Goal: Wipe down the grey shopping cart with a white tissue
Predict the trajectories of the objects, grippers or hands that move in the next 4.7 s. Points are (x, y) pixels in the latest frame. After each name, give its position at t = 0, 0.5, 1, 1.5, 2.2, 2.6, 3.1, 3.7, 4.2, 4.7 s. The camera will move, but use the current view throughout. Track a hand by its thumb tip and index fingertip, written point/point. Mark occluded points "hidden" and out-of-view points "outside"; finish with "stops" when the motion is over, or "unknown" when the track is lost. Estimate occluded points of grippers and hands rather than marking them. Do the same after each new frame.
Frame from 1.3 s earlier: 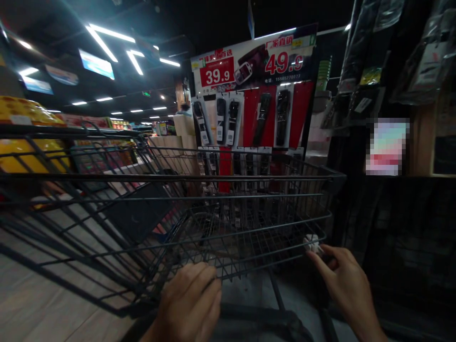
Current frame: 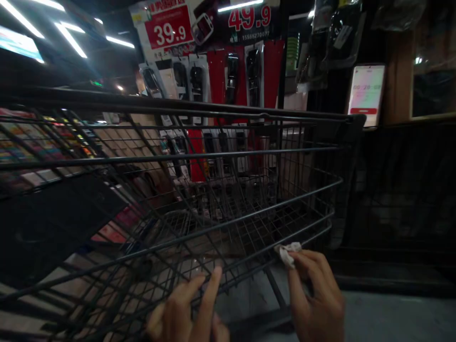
crumpled white tissue: (289, 254) (302, 236) (313, 244) (263, 274) (224, 295) (257, 281) (227, 288) (260, 300) (215, 307) (216, 314)
right hand: (295, 261)/(287, 253) (307, 241)/(300, 236) (315, 247)/(315, 242) (273, 284)/(266, 279) (234, 315)/(218, 310) (274, 288)/(264, 285) (235, 307)/(224, 300) (265, 315)/(256, 310) (230, 324)/(217, 319) (231, 326)/(217, 314)

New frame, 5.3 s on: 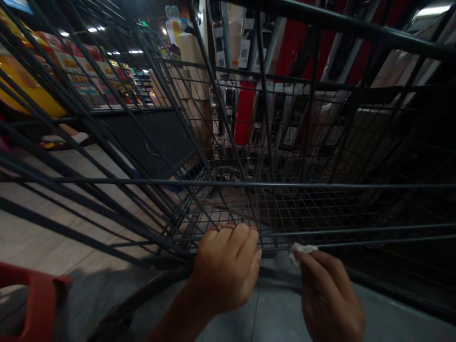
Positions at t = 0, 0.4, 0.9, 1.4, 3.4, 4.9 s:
crumpled white tissue: (301, 253) (309, 249) (339, 246) (325, 250) (443, 227) (331, 244)
left hand: (258, 249)/(257, 235) (261, 246)/(256, 237) (260, 243)/(255, 236) (269, 243)/(252, 238) unknown
right hand: (304, 266)/(293, 255) (308, 261)/(303, 252) (346, 246)/(345, 242) (324, 257)/(324, 250) (440, 232)/(448, 226) (329, 248)/(330, 246)

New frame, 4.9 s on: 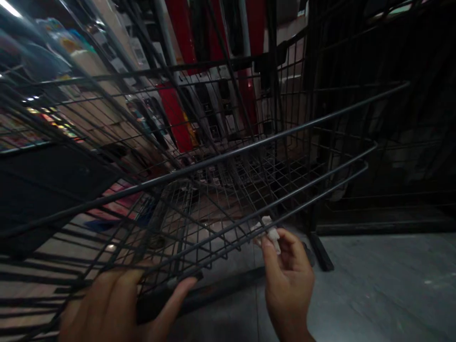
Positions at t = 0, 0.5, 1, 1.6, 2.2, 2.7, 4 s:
crumpled white tissue: (269, 233) (256, 236) (261, 241) (248, 251) (216, 271) (227, 267) (266, 251)
right hand: (267, 238)/(270, 234) (259, 249)/(256, 242) (259, 251)/(257, 246) (244, 267)/(242, 263) (224, 283)/(214, 283) (234, 280)/(225, 278) (267, 260)/(265, 258)

